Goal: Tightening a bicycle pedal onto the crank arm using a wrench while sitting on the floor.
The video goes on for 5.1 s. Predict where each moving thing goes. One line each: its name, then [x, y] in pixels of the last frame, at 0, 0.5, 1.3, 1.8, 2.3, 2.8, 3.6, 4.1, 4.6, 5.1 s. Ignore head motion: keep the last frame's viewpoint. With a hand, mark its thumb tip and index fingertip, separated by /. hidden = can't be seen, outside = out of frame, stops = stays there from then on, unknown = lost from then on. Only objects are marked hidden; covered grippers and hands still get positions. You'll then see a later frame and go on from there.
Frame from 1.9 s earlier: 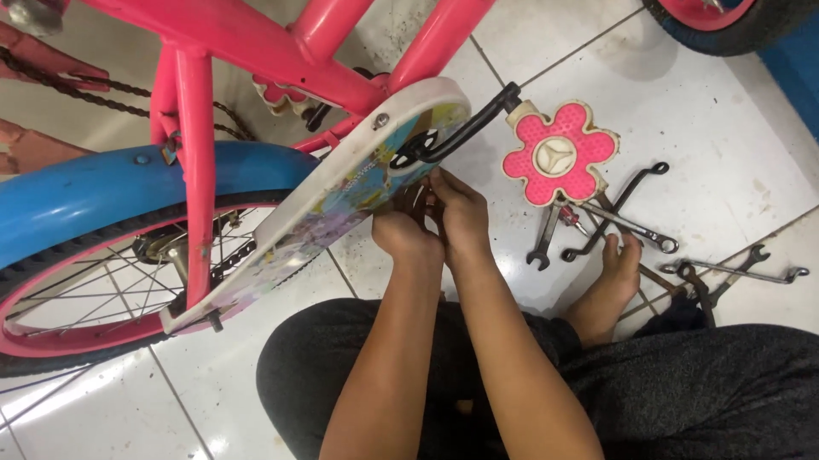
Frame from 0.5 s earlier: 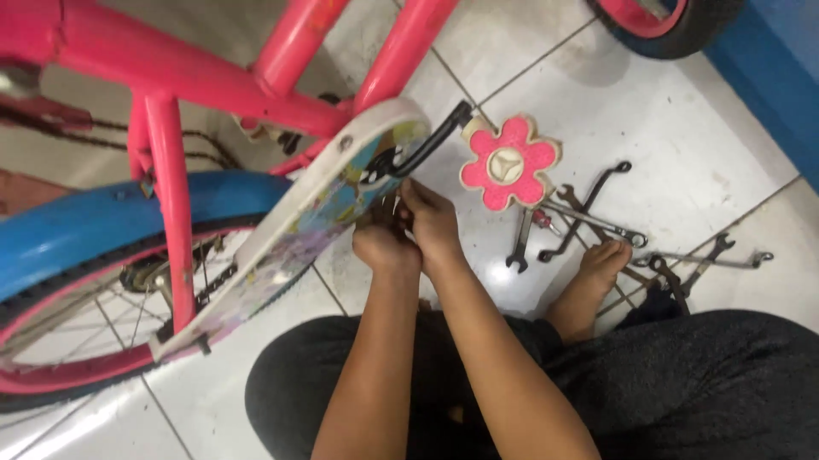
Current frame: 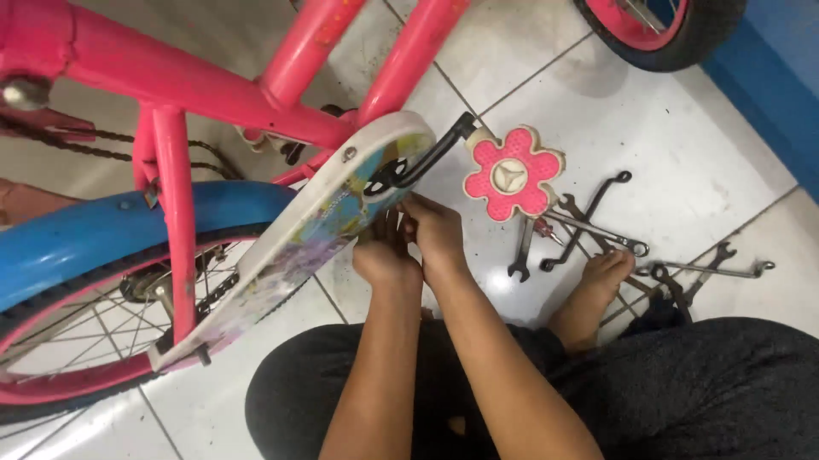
left hand: [358, 226]/[374, 208] [362, 226]/[376, 211] [370, 211]/[380, 200] [378, 210]/[385, 201] [385, 209]/[389, 203] [386, 212]/[393, 203] [385, 209]/[389, 201] [386, 208]/[388, 199] [392, 206]/[399, 198] [390, 203]/[396, 198]
right hand: [404, 198]/[397, 203] [409, 189]/[402, 198] [411, 195]/[403, 197] [407, 190]/[402, 205] [414, 185]/[403, 189] [411, 189]/[403, 186] [413, 199]/[406, 187] stops

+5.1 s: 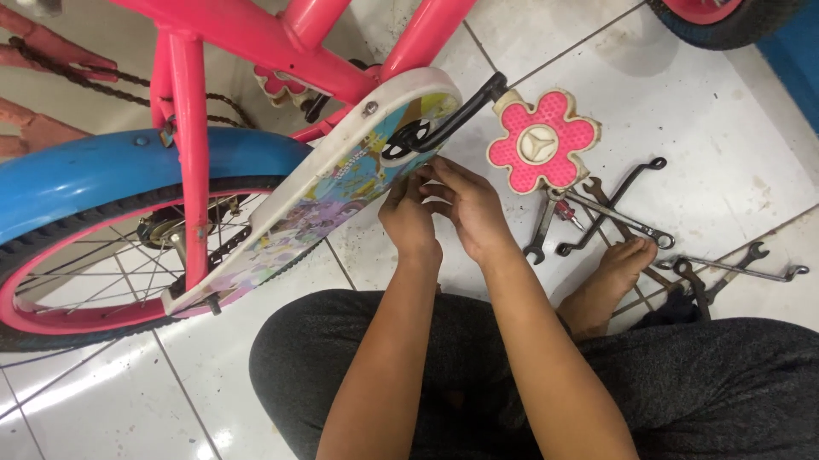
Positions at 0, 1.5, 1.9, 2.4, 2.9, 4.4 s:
left hand: [410, 175]/[416, 170] [444, 187]/[440, 156] [437, 181]/[444, 169] [444, 174]/[452, 173] [444, 172]/[446, 173] [437, 169]/[447, 171]
right hand: [444, 169]/[432, 161] [444, 136]/[444, 137] [456, 141]/[452, 142] [457, 152]/[450, 149] [456, 149]/[451, 150] [452, 132]/[454, 144]

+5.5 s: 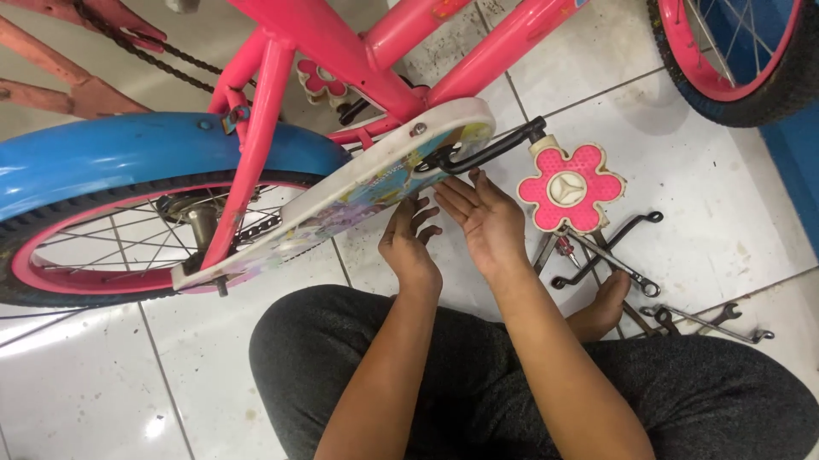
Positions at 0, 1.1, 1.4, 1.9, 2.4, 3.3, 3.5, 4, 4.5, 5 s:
left hand: [408, 200]/[417, 196] [410, 197]/[420, 192] [413, 195]/[422, 190] [426, 191]/[436, 189] [442, 194]/[444, 193] [435, 193]/[434, 178] [435, 193]/[433, 186] stops
right hand: [484, 172]/[468, 172] [487, 183]/[472, 180] [486, 176]/[474, 177] [488, 172]/[475, 172] [453, 195]/[450, 189] [452, 179]/[450, 180] [448, 181]/[445, 184] [441, 177]/[433, 184] stops

